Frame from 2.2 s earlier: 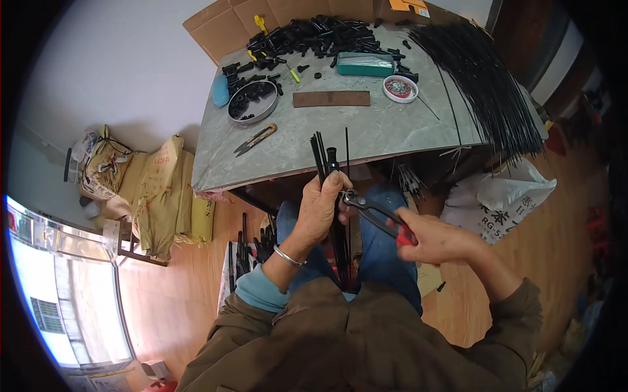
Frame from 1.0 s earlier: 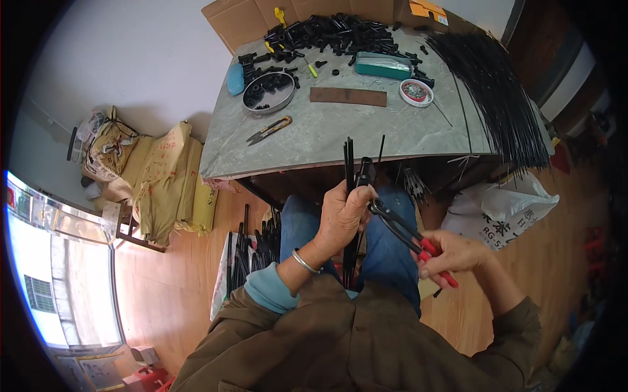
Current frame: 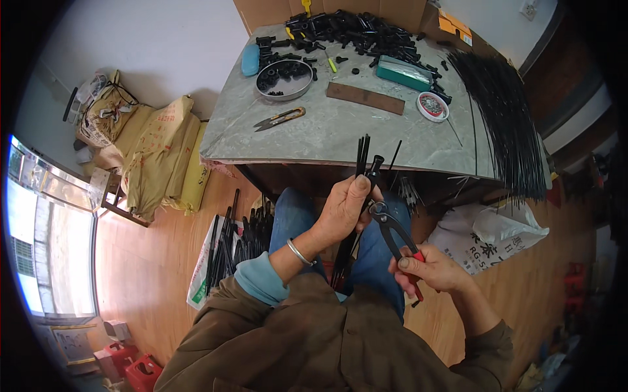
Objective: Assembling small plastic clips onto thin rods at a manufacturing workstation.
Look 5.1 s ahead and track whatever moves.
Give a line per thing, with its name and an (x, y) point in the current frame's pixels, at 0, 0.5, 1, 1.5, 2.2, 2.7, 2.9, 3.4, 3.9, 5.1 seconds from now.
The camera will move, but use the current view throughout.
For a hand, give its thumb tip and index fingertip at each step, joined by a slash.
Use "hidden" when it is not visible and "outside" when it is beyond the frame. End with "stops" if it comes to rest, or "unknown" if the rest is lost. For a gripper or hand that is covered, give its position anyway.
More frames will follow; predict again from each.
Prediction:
red-handled pincers: (395, 245) (393, 240) (409, 212) (424, 100) (432, 87) (406, 142) (396, 154) (452, 88) (385, 162) (380, 156)
black umbrella rib assembly: (354, 218) (353, 217) (349, 209) (345, 196) (342, 192) (335, 202) (335, 206) (331, 202) (332, 206) (329, 211)
left hand: (364, 177)/(376, 200) (363, 169)/(377, 200) (354, 154)/(369, 184) (347, 151)/(365, 177) (347, 148)/(363, 172) (337, 157)/(359, 170) (335, 162)/(359, 174) (330, 161)/(350, 178) (335, 162)/(352, 176) (326, 163)/(350, 176)
right hand: (399, 264)/(392, 272) (393, 254)/(385, 261) (409, 216)/(409, 211) (430, 108)/(434, 104) (435, 101)/(443, 101) (393, 148)/(388, 159) (382, 157)/(378, 170) (445, 99)/(447, 111) (367, 169)/(363, 180) (358, 164)/(355, 172)

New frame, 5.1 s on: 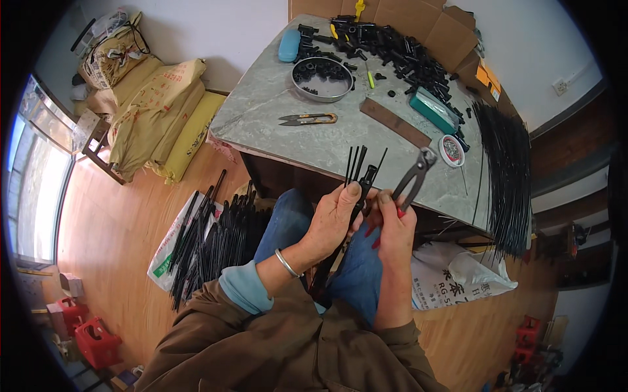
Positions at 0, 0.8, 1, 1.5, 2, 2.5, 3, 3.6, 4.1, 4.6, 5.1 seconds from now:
red-handled pincers: (406, 191) (397, 200) (401, 202) (385, 258) (393, 274) (400, 263) (409, 260) (414, 270) (416, 180) (420, 177) (420, 177)
black umbrella rib assembly: (342, 231) (342, 231) (345, 232) (343, 233) (353, 237) (345, 230) (355, 235) (362, 242) (331, 219) (297, 175) (400, 242)
left hand: (355, 185)/(369, 201) (358, 184)/(371, 195) (360, 185)/(374, 197) (358, 176)/(371, 211) (370, 188)/(377, 225) (362, 179)/(371, 213) (376, 188)/(379, 221) (386, 196)/(387, 229) (354, 166)/(347, 177) (218, 106)/(235, 126) (400, 252)/(396, 236)
right hand: (383, 193)/(376, 199) (375, 201)/(368, 205) (373, 203)/(369, 204) (379, 272)/(375, 271) (387, 281)/(373, 286) (392, 273)/(384, 272) (401, 277)/(397, 275) (403, 285)/(401, 282) (407, 193)/(424, 187) (362, 266)/(356, 250) (406, 232)/(403, 234)

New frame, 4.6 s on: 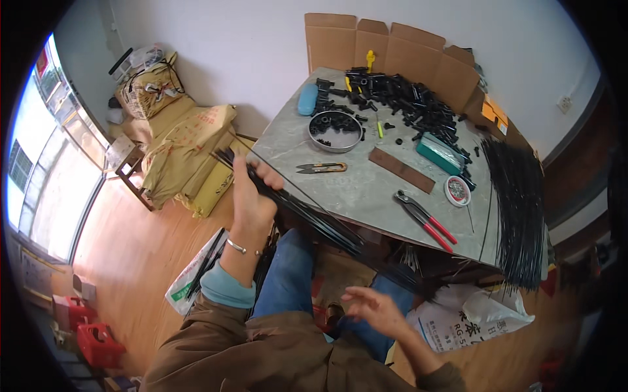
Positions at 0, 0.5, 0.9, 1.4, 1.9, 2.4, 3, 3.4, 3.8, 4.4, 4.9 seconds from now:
black umbrella rib assembly: (309, 216) (402, 277) (358, 279) (349, 286) (353, 280) (348, 269) (348, 259) (346, 265) (346, 278) (345, 272) (340, 270)
black plastic notched cap: hidden hidden hidden hidden hidden hidden hidden (365, 218) (360, 228) (353, 222) (346, 220)
left hand: (246, 153)/(259, 171) (397, 285)/(396, 271) (380, 247)/(380, 239) (379, 249)/(375, 257) (384, 244)/(376, 252) (351, 161)/(348, 160) (363, 160)/(359, 159) (364, 216)/(370, 215) (356, 223)/(366, 222) (347, 215)/(359, 218) (344, 212)/(353, 219)
right hand: (366, 299)/(362, 285) (410, 269)/(408, 271) (356, 265)/(364, 258) (374, 266)/(377, 262) (377, 254)/(380, 256) (364, 247)/(364, 245) (363, 234)/(361, 237) (357, 241)/(353, 241) (352, 252)/(350, 254) (348, 245)/(348, 250) (342, 244)/(342, 248)

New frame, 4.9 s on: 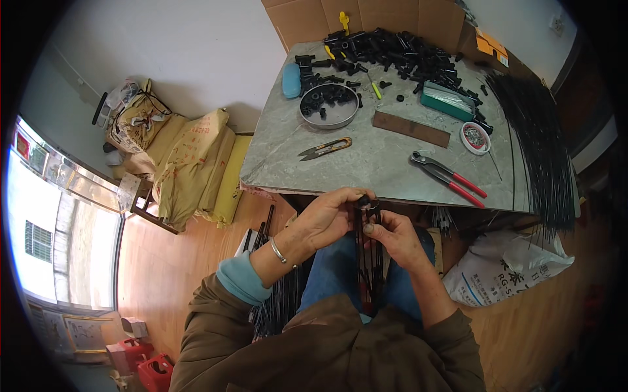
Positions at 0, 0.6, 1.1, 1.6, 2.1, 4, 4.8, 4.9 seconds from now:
black umbrella rib assembly: (369, 255) (371, 257) (373, 259) (378, 259) (380, 258) (383, 275) (372, 268) (376, 268)
black plastic notched cap: (363, 201) (364, 205) (371, 207) (379, 204) (385, 203) (386, 227) (380, 221) (380, 230)
left hand: (358, 193)/(370, 197) (358, 197)/(370, 200) (365, 200)/(375, 200) (375, 201)/(381, 198) (386, 211)/(390, 194) (399, 245)/(393, 243) (374, 216)/(387, 231) (365, 210)/(385, 228)
right hand: (365, 227)/(366, 230) (366, 232)/(364, 230) (368, 230)/(369, 233) (374, 225)/(379, 231) (387, 221)/(383, 224) (386, 242)/(383, 248) (400, 208)/(403, 212) (394, 207)/(393, 215)

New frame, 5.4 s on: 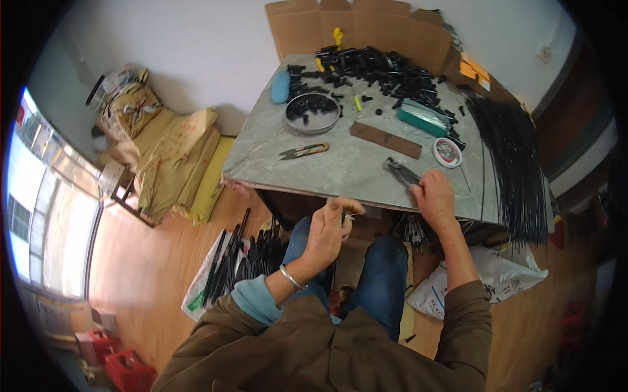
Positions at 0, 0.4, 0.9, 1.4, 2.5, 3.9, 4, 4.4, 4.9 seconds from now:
red-handled pincers: (414, 182) (392, 221) (384, 222) (380, 231) (369, 263) (371, 262) (366, 270) (444, 154) (444, 140)
black umbrella rib assembly: (334, 260) (327, 264) (319, 261) (318, 259) (322, 257) (326, 261) (330, 261) (324, 254) (322, 245)
black plastic notched cap: (344, 215) hidden hidden hidden hidden hidden hidden (327, 222) (330, 217)
left hand: (330, 197)/(358, 211) (337, 193)/(364, 211) (327, 186)/(350, 206) (331, 186)/(350, 214) (326, 198)/(345, 229) (336, 206)/(350, 244) (342, 208)/(353, 242) (318, 196)/(340, 227) (324, 192)/(346, 221)
right hand: (413, 188)/(422, 182) (409, 222)/(416, 212) (403, 230)/(406, 224) (390, 249)/(393, 241) (374, 285)/(377, 281) (365, 274)/(379, 290) (365, 279)/(379, 292) (446, 163)/(449, 159) (447, 149)/(452, 147)

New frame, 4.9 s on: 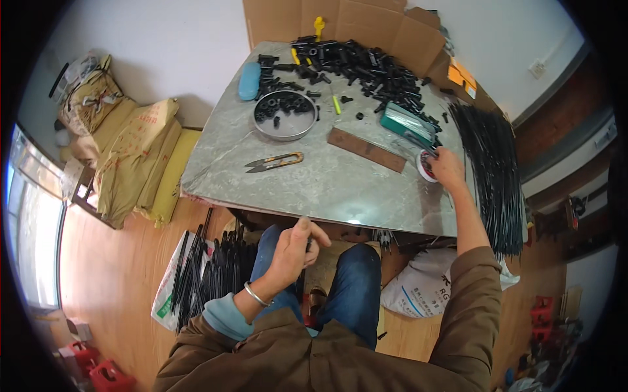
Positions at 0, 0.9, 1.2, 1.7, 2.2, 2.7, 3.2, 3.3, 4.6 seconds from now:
red-handled pincers: (430, 150) (373, 209) (361, 208) (353, 210) (359, 211) (364, 248) (357, 266) (355, 262) (381, 204)
black umbrella rib assembly: (300, 274) (303, 295) (295, 294) (287, 291) (291, 292) (273, 299) (280, 300) (282, 299) hidden
black plastic notched cap: (308, 242) (309, 247) (292, 245) (286, 243) (288, 245) (277, 245) hidden hidden hidden
left hand: (302, 216)/(325, 245) (303, 250)/(329, 234) (282, 247)/(305, 233) (272, 241)/(297, 227) (276, 243)/(303, 231) (259, 221)/(295, 246) (281, 225)/(308, 256) (284, 223)/(306, 254) (155, 223)/(153, 223)
right hand: (432, 160)/(437, 158) (346, 232)/(341, 238) (318, 234)/(312, 238) (299, 238)/(297, 241) (301, 241)/(300, 241) (320, 285)/(310, 264) (336, 298)/(335, 295) (336, 293)/(342, 290) (403, 195)/(415, 186)

